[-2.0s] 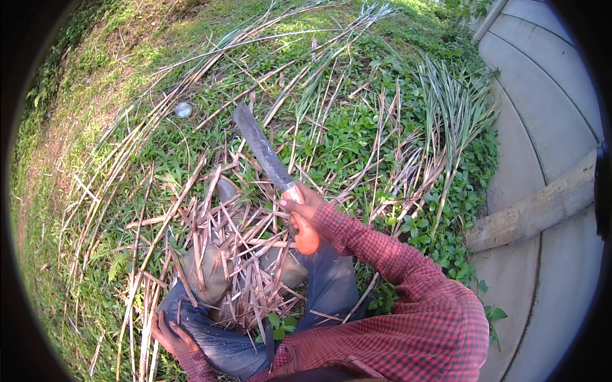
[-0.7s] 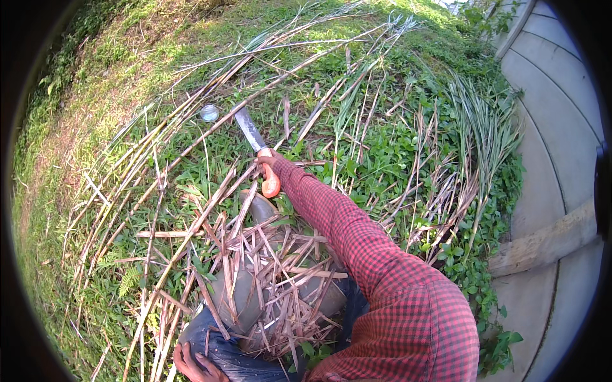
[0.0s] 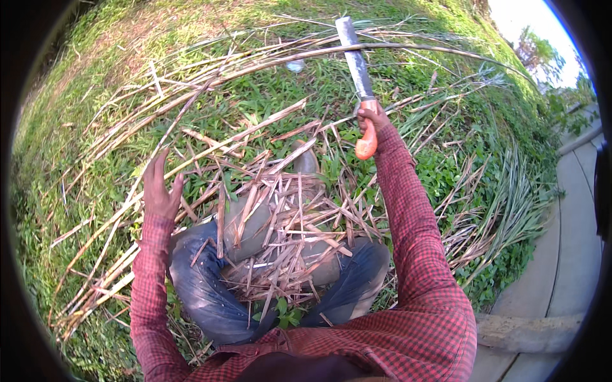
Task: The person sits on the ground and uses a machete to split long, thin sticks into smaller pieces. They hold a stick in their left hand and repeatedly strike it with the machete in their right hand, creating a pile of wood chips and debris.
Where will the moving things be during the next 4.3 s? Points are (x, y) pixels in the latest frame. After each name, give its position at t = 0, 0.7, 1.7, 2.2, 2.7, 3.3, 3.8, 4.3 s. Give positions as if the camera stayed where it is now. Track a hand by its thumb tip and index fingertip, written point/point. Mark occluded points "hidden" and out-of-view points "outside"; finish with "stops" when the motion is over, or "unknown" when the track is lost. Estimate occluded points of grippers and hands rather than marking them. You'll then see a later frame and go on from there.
machete with orange handle: (361, 86) (463, 113) (384, 187) (349, 215) (323, 259) (386, 273) (420, 244) (418, 248)
long cane stalk with leafy tip: (277, 61) (338, 99) outside (360, 35) (324, 161) (324, 166) (325, 192) (325, 192)
trimmed cane stalk: (186, 164) (186, 164) (186, 164) hidden hidden hidden (214, 142) (234, 169)
left hand: (175, 178)/(163, 153) (268, 129)/(260, 110) (501, 51)/(504, 49) (47, 122)/(44, 105) unknown
right hand: (357, 110)/(360, 104) (457, 131)/(443, 133) (351, 242)/(358, 229) (339, 243)/(350, 220) (325, 286)/(327, 264) (375, 303)/(385, 280) (404, 277)/(418, 256) (405, 280)/(421, 260)

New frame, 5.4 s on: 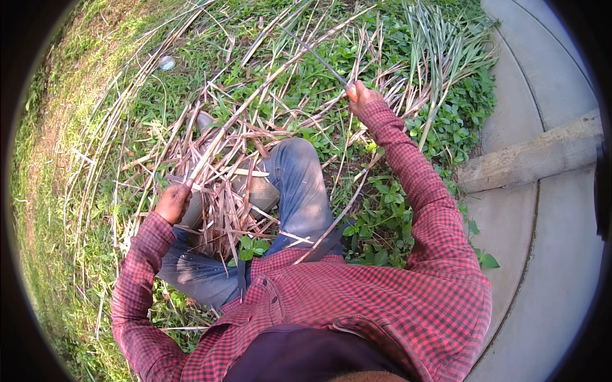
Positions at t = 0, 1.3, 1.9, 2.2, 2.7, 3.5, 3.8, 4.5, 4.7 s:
machete with orange handle: (330, 69) (336, 92) (327, 85) (286, 111) (275, 35) (361, 113) (351, 144) stops
long cane stalk with leafy tip: (182, 129) (182, 129) (182, 129) (182, 129) (171, 148) (99, 164) (121, 214) (125, 203) (140, 176)
trimmed cane stalk: (229, 124) (218, 193) (213, 197) (174, 209) (135, 248) hidden hidden hidden hidden
left hand: (189, 181)/(185, 200) (165, 281)/(161, 280) (191, 220)/(200, 210) (135, 280)/(139, 259) (110, 288)/(109, 270) (79, 310)/(80, 296) (102, 273)/(103, 258) (109, 210)/(121, 197) (106, 210)/(116, 202)
right hand: (349, 101)/(356, 89) (355, 103)/(362, 103) (352, 113)/(357, 103) (319, 143)/(323, 125) (300, 81)/(309, 64) (362, 143)/(369, 135) (315, 113)/(322, 90) (201, 107)/(212, 100) (202, 112)/(208, 107)

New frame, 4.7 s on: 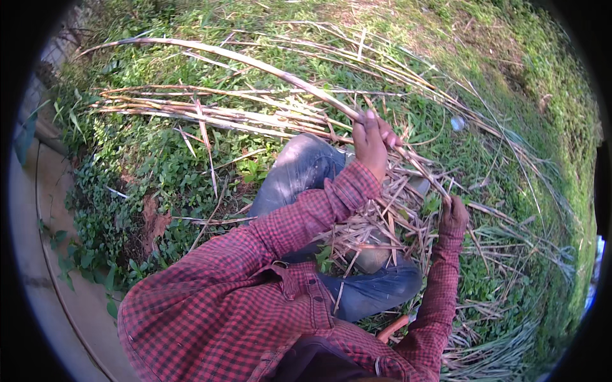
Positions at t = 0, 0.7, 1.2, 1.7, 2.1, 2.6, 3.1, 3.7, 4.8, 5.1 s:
machete with orange handle: (400, 323) (400, 323) (400, 323) (400, 323) (400, 323) (400, 323) (400, 323) (400, 323) (400, 323) (415, 311)
long cane stalk with leafy tip: (373, 126) (425, 150) (418, 161) (433, 170) (428, 167) (430, 162) (439, 157) (443, 161) (456, 183) (438, 188)
cut leafy green cane top: (467, 379) (467, 379) (469, 377) outside outside stops
left hand: (369, 110)/(378, 124) (271, 60)/(276, 62) (294, 90)/(295, 99) (330, 116)/(325, 119) (331, 128)/(329, 126) (336, 137)/(333, 133) (333, 140)/(333, 136) (330, 140)/(328, 136) (377, 147)/(383, 147) (296, 135)/(302, 143)
right hand: (445, 198)/(448, 200) (406, 162)/(411, 161) (428, 370)/(427, 379) (441, 377)/(435, 378) (437, 360)/(443, 363) (474, 221)/(475, 219) (461, 206)/(466, 197) (468, 218)/(469, 211) (427, 235)/(438, 226) (391, 323)/(401, 327)

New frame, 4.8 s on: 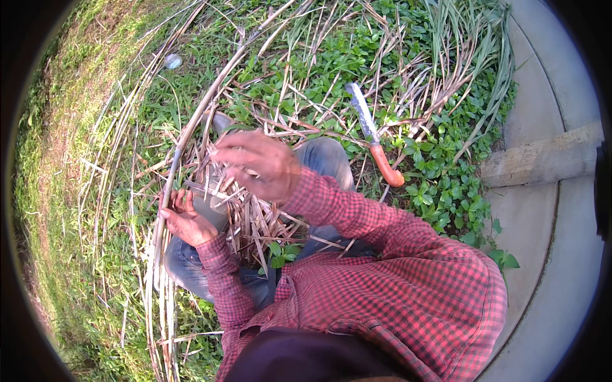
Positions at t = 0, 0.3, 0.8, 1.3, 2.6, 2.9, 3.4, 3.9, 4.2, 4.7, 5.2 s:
machete with orange handle: (371, 136) (371, 132) (367, 104) (267, 113) (216, 238) (261, 131) (260, 160) (230, 192) (247, 154) (284, 96) (271, 169)
long cane stalk with leafy tip: (203, 105) (206, 135) (204, 139) (211, 137) (200, 162) (214, 142) (211, 150) (198, 150) (200, 144) (222, 137) (213, 148)
left hand: (161, 213)/(165, 197) (168, 274)/(175, 265) (175, 296)/(164, 294) (173, 290)/(168, 289) (177, 275)/(171, 277) (185, 286)/(180, 290) (186, 289)/(183, 293) (176, 275)/(172, 283) (177, 267)/(173, 274) (188, 290)/(179, 294) (187, 288)/(187, 291)
right hand: (241, 174)/(230, 160) (379, 163)/(386, 150) (374, 135)/(375, 130) (266, 121)/(271, 130) (231, 248)/(236, 246) (258, 148)/(262, 152) (270, 177)/(273, 179) (247, 209)/(248, 207) (254, 177)/(257, 177) (278, 110)/(284, 119) (275, 185)/(281, 189)

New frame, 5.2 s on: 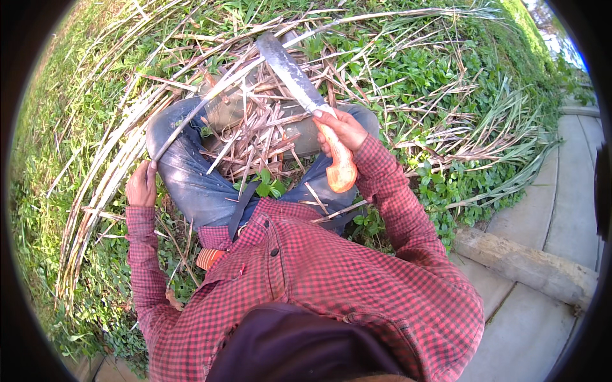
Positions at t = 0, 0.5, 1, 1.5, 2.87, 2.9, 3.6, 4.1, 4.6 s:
machete with orange handle: (311, 103) (325, 98) (262, 131) (338, 71) (222, 133) (224, 130) (271, 100) (333, 88) (371, 65)
long cane stalk with leafy tip: (273, 53) (265, 60) (260, 63) (257, 62) (250, 63) (249, 63) (284, 42) (265, 63) (260, 66)
left hand: (152, 163)/(149, 169) (159, 166)/(150, 166) (160, 165)/(151, 166) (147, 147)/(139, 148) (151, 147)/(137, 162) (150, 147)/(139, 162) (145, 152)/(140, 161) (110, 189)/(104, 195) (90, 220)/(81, 200)
right hand: (316, 114)/(315, 122) (330, 108)/(326, 115) (276, 144)/(276, 150) (340, 81)/(336, 85) (236, 159)/(236, 155) (240, 154)/(241, 150) (280, 119)/(278, 122) (334, 99)/(331, 105) (371, 65)/(365, 74)

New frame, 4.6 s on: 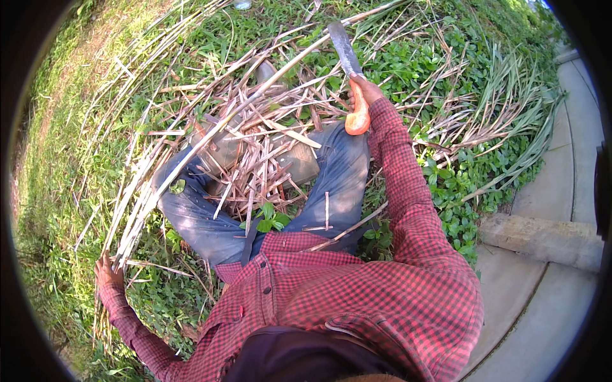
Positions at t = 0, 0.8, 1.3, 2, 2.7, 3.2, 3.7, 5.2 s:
machete with orange handle: (352, 74) (358, 73) (300, 108) (244, 148) (239, 171) (335, 76) (319, 94) (296, 106)
long cane stalk with leafy tip: (249, 100) (277, 73) (281, 69) (260, 89) (250, 114) (269, 90) (262, 94) (260, 84)
left hand: (118, 265)/(106, 248) (185, 169)/(176, 172) (182, 174)/(173, 178) (181, 179)/(172, 178) (161, 220)/(155, 225) (162, 219)/(160, 232) (160, 220)/(158, 235) (157, 217)/(156, 236)
right hand: (351, 75)/(349, 85) (360, 74)/(356, 83) (306, 114)/(310, 122) (252, 161)/(255, 164) (255, 185)/(257, 184) (334, 83)/(335, 91) (321, 106)/(322, 115) (299, 115)/(302, 121)

